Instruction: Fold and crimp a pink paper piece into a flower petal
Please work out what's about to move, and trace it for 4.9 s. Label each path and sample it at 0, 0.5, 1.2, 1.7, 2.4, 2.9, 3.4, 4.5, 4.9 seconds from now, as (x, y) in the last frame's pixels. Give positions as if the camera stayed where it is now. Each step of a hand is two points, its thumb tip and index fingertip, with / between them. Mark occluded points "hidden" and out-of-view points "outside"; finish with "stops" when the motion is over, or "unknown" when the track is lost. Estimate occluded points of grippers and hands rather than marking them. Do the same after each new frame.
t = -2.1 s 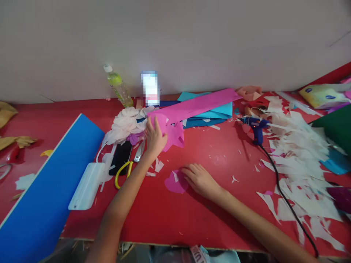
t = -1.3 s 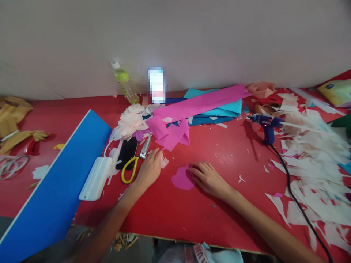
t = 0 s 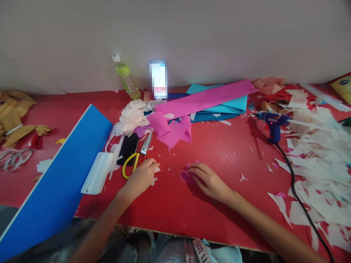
small pink paper petal: (189, 174) (189, 175) (196, 182) (196, 174) (197, 171) (193, 176) (191, 176) (192, 171) (193, 174)
small white paper scraps: (157, 171) (160, 178) (191, 159) hidden hidden hidden hidden hidden hidden
left hand: (152, 170)/(162, 167) (156, 178)/(159, 179) (195, 169)/(201, 163) (185, 176)/(194, 171) (191, 183)/(195, 174) (191, 164)/(192, 162) (189, 163)/(191, 160) (188, 165)/(192, 161) (187, 162)/(188, 160)
right hand: (195, 176)/(186, 171) (197, 177)/(189, 173) (199, 151)/(192, 156) (309, 146)/(312, 156) (237, 173)/(232, 167) (200, 166)/(194, 162) (197, 164)/(195, 162) (198, 162)/(195, 157) (198, 161)/(197, 162)

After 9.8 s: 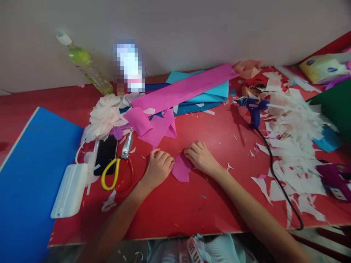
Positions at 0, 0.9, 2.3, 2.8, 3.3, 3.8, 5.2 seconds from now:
right hand: (187, 154)/(184, 154) (180, 159)/(180, 158) (180, 158)/(182, 158) (183, 157)/(184, 157) (185, 155)/(186, 157) (177, 159)/(176, 160) (186, 154)/(186, 156)

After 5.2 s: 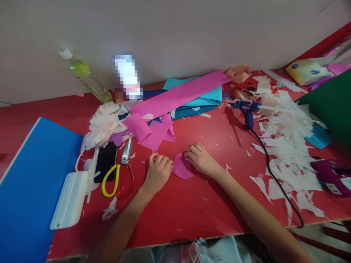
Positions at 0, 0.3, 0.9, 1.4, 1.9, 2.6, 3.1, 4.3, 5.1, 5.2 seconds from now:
small pink paper petal: (182, 167) (181, 165) (178, 167) (178, 166) (180, 165) (181, 165) (181, 165) (180, 161) (177, 159) (177, 159)
right hand: (185, 157)/(185, 159) (185, 158)/(184, 158) (179, 164)/(179, 165) (179, 163)/(180, 165) (182, 162)/(183, 163) (184, 161)/(185, 163) (184, 161)/(186, 163) (187, 161)/(186, 163) (180, 164)/(181, 165) (180, 163)/(181, 165)

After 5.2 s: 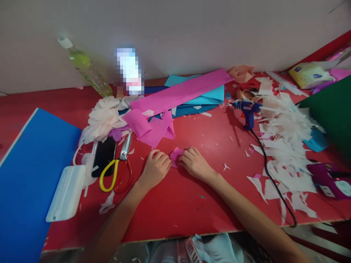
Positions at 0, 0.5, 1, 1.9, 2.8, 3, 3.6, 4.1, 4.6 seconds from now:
right hand: (179, 161)/(180, 162) (182, 159)/(182, 161) (184, 160)/(185, 162) (189, 159)/(189, 163) (182, 160)/(180, 162) (182, 160)/(180, 163) (182, 159)/(181, 162) (183, 159)/(182, 160) (185, 158)/(185, 160)

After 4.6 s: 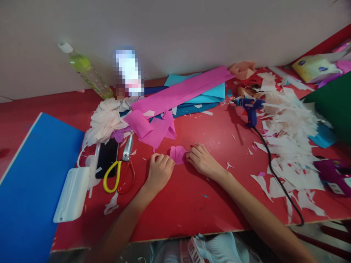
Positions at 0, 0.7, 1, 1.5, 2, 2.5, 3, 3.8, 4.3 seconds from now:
small pink paper petal: (178, 154) (179, 161) (179, 162) (180, 161) (182, 160) (183, 162) (186, 160) (185, 156) (185, 153)
right hand: (187, 158)/(187, 160) (183, 167)/(177, 158) (181, 169)/(176, 155) (183, 170)/(178, 151) (183, 169)/(180, 147) (186, 165)/(185, 144) (199, 151)/(183, 143) (196, 152)/(179, 149) (186, 159)/(184, 162)

